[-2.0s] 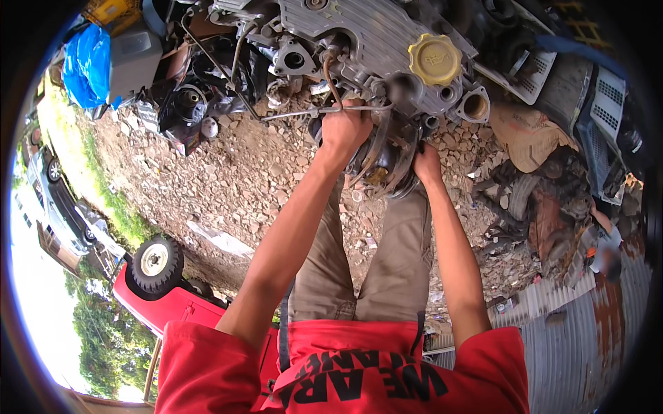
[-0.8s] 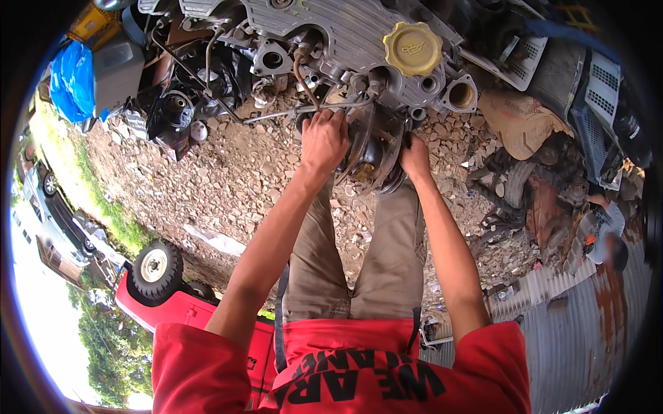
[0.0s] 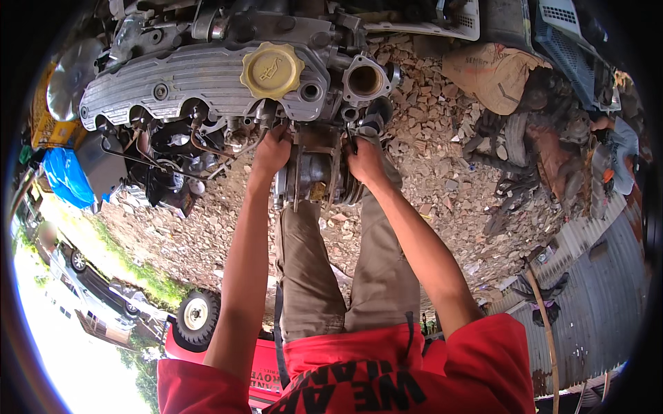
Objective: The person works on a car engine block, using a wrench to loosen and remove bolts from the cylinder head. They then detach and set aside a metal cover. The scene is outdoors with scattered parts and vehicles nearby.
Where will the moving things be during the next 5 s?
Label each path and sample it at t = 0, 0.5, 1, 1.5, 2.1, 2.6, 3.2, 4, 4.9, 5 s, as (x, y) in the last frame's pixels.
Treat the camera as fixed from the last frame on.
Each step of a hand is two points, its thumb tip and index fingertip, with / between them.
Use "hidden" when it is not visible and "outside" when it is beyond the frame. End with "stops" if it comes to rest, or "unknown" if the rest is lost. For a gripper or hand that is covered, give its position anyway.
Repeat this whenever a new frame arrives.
left hand: (288, 129)/(286, 121) (282, 132)/(278, 123) (287, 127)/(287, 138) (285, 124)/(285, 131) (286, 124)/(285, 130) (285, 130)/(283, 135) (286, 129)/(284, 136) (286, 130)/(285, 132) stops

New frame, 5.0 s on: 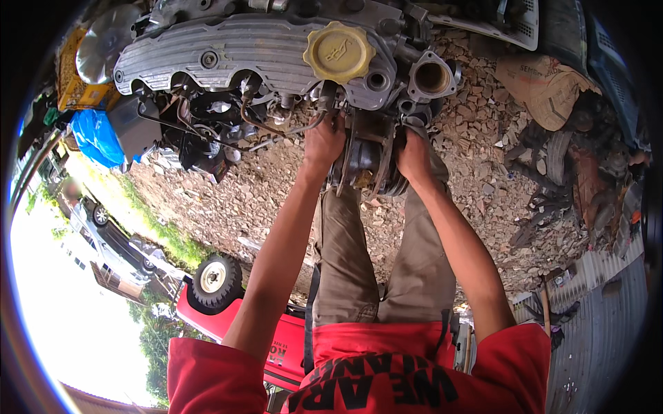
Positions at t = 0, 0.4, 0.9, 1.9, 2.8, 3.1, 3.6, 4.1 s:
small metal wrench: hidden hidden hidden hidden hidden hidden (408, 135) (428, 126)
left hand: (338, 112)/(337, 108) (340, 113)/(338, 112) (335, 115)/(336, 109) (340, 111)/(339, 110) (339, 121)/(337, 120) (336, 123)/(333, 123) (327, 132)/(328, 118) (330, 133)/(326, 123)
right hand: (400, 142)/(401, 130) (400, 139)/(402, 130) (399, 138)/(402, 129) (399, 135)/(401, 133) (400, 140)/(400, 128) (400, 138)/(401, 129) (403, 132)/(403, 127) (420, 121)/(422, 119)

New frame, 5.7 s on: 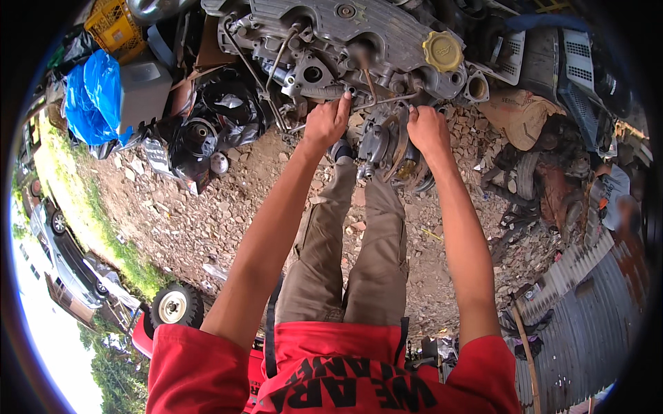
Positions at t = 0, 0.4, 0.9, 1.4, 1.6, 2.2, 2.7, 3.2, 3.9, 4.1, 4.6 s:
small metal wrench: hidden hidden hidden hidden hidden hidden hidden (404, 148) (443, 183) (440, 175) (441, 186)
left hand: (347, 107)/(346, 93) (352, 103)/(348, 104) (351, 100)/(344, 110) (350, 99)/(344, 110) (350, 100)/(344, 110) (349, 100)/(344, 110) (345, 106)/(340, 104) (390, 156)/(399, 134) (384, 108)/(377, 105) (384, 105)/(377, 99) (371, 105)/(363, 99)
right hand: (413, 111)/(418, 119) (412, 102)/(418, 105) (407, 112)/(410, 114) (402, 123)/(406, 116) (400, 124)/(403, 120) (395, 130)/(408, 114) (404, 124)/(413, 128) (413, 134)/(414, 156) (438, 178)/(437, 190) stops

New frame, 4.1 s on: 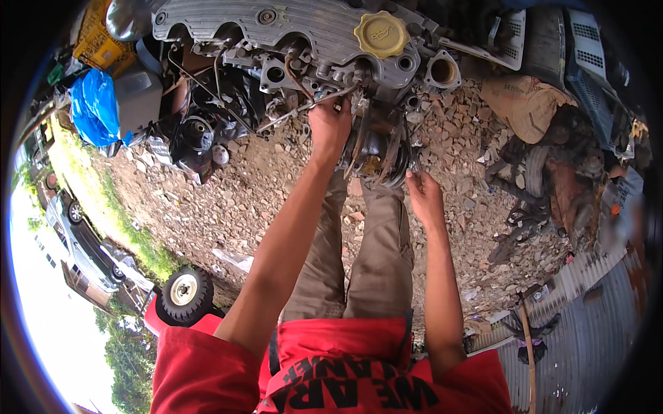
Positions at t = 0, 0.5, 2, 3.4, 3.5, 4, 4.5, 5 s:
small metal wrench: (415, 170) (417, 181) (407, 181) (383, 98) (381, 96) (374, 99) (360, 110) (361, 109)
left hand: (347, 98)/(341, 92) (332, 99)/(323, 94) (362, 91)/(352, 87) (349, 103)/(352, 91) (353, 100)/(358, 88) (357, 108)/(362, 98) (361, 113)/(364, 96) (360, 108)/(369, 96)
right hand: (409, 173)/(411, 184) (410, 177)/(414, 187) (399, 176)/(403, 184) (372, 95)/(384, 87) (371, 94)/(384, 86) (365, 96)/(380, 83) (356, 105)/(367, 106) (350, 103)/(362, 101)

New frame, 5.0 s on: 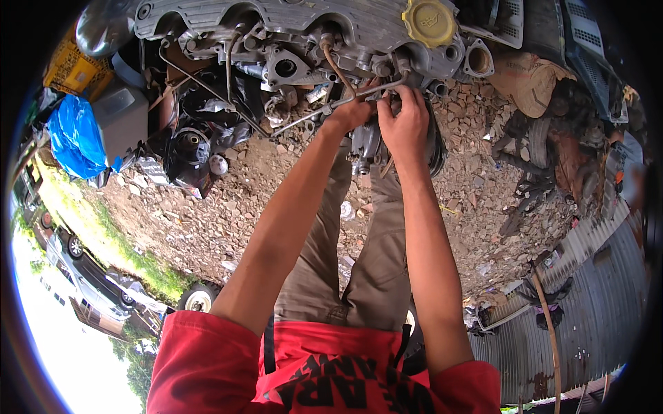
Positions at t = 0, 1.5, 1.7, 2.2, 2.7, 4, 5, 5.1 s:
left hand: (380, 99)/(386, 86) (382, 80)/(379, 85) (379, 84)/(379, 82) (381, 87)/(380, 83) (376, 88)/(378, 83) (368, 100)/(378, 82) stops
right hand: (381, 95)/(392, 92) (374, 112)/(381, 115) (371, 116)/(382, 115) (376, 107)/(389, 109) (385, 84)/(396, 87) (374, 124)/(382, 125) (395, 83)/(402, 88) (391, 80)/(400, 86)

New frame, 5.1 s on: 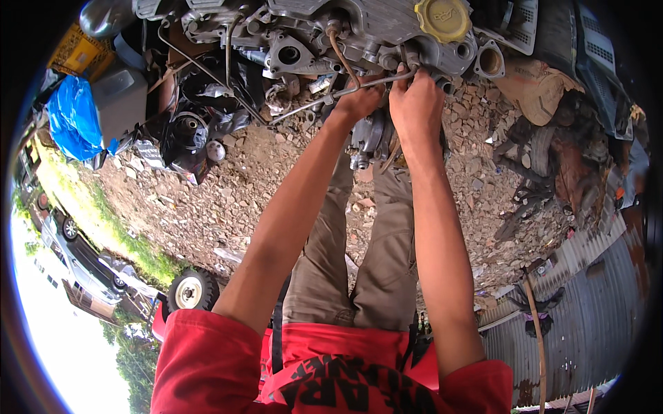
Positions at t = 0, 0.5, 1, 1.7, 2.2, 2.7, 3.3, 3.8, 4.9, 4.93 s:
small metal wrench: hidden hidden hidden hidden (397, 85) (382, 86) (405, 90) (412, 93) (379, 95) (377, 95)
left hand: (371, 96)/(383, 81) (381, 90)/(386, 79) (377, 84)/(386, 74) (371, 87)/(375, 77) (380, 77)/(368, 74) (371, 73)/(368, 73) (381, 76)/(383, 76) (380, 89)/(394, 80) (389, 85)/(397, 62) (390, 84)/(397, 61)
right hand: (399, 74)/(407, 80) (392, 85)/(401, 91) (378, 115)/(386, 120) (376, 116)/(381, 121) (393, 97)/(398, 110) (375, 88)/(389, 78) (397, 84)/(409, 78) (402, 83)/(409, 82) (376, 116)/(390, 103) (378, 115)/(390, 102)

